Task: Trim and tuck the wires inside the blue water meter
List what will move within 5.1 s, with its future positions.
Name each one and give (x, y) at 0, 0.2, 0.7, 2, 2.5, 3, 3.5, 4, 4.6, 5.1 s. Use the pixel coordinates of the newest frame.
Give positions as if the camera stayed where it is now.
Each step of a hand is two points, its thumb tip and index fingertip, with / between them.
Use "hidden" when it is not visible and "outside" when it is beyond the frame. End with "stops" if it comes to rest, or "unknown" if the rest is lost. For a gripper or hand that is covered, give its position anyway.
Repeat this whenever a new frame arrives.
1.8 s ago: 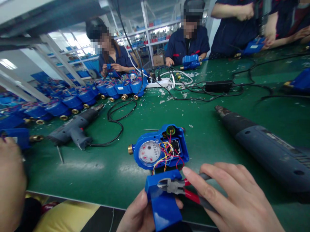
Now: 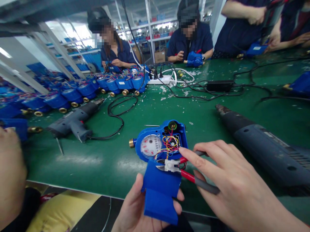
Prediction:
blue LCD display module with wires: (161, 190) (160, 190) (159, 189) (156, 188) (154, 189) (152, 188) (155, 188) (155, 188) (153, 188) (159, 189)
red and gray handled cutting pliers: (182, 168) (180, 167) (181, 167) (179, 160) (176, 158) (177, 157) (178, 164) (176, 165) (181, 157) (222, 155)
left hand: (142, 173)/(177, 184) (142, 173)/(178, 184) (141, 170)/(179, 184) (137, 169)/(174, 180) (137, 168)/(171, 184) (135, 167)/(170, 181) (137, 172)/(171, 178) (137, 176)/(169, 176) (135, 169)/(173, 179) (147, 198)/(157, 167)
right hand: (197, 166)/(181, 151) (195, 166)/(180, 152) (196, 166)/(180, 151) (193, 156)/(175, 143) (187, 148)/(170, 142) (187, 153)/(172, 141) (192, 159)/(173, 146) (192, 159)/(174, 149) (192, 158)/(178, 151) (224, 161)/(227, 145)

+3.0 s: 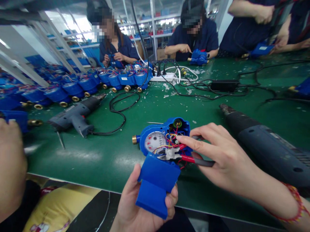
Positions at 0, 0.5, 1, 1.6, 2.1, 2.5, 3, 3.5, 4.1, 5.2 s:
blue LCD display module with wires: (156, 184) (160, 185) (160, 185) (158, 184) (164, 186) (168, 184) (164, 183) (166, 181) (170, 183) (175, 184)
red and gray handled cutting pliers: (182, 155) (184, 162) (182, 163) (187, 154) (226, 154) (215, 154) stops
left hand: (139, 163)/(175, 179) (141, 168)/(175, 175) (141, 173)/(173, 174) (139, 165)/(178, 177) (152, 195)/(161, 164) (167, 205)/(162, 163) (177, 196)/(151, 165) (174, 193)/(149, 163) (171, 190)/(157, 166) (174, 186)/(166, 158)
right hand: (192, 151)/(177, 138) (198, 158)/(179, 144) (198, 157)/(180, 146) (198, 156)/(184, 149) (229, 161)/(232, 144) (205, 173)/(195, 165) (182, 180)/(184, 188) (183, 166)/(184, 178) (175, 168)/(171, 166) (176, 166)/(176, 170)

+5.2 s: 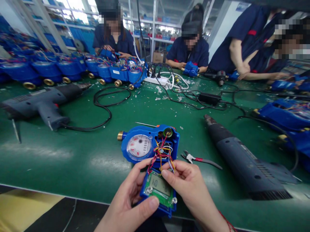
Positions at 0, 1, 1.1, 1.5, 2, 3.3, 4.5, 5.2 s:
blue LCD display module with wires: (159, 190) (159, 189) (160, 190) (158, 189) (156, 188) (154, 186) stops
left hand: (158, 193)/(153, 162) (163, 208)/(157, 167) (164, 213)/(157, 168) (161, 211)/(156, 168) (156, 208)/(150, 161) (160, 204)/(153, 163) (154, 202)/(148, 160) (158, 202)/(150, 165)
right hand: (162, 171)/(160, 175) (161, 168)/(162, 178) (160, 164)/(162, 173) (162, 156)/(164, 166) (168, 157)/(168, 156) (158, 157)/(151, 157) (165, 151)/(160, 157) (161, 157)/(157, 161)

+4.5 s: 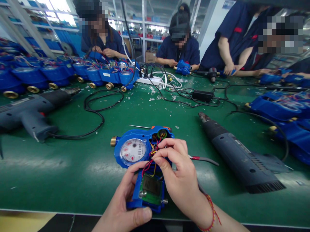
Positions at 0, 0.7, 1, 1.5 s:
blue LCD display module with wires: (150, 190) (151, 191) (154, 191) (157, 194)
left hand: (150, 209)/(144, 164) (154, 209)/(146, 169) (154, 206)/(146, 170) (148, 176)/(152, 174)
right hand: (159, 154)/(155, 161) (156, 160)/(152, 166) (161, 158)/(158, 164) (158, 167)/(150, 164)

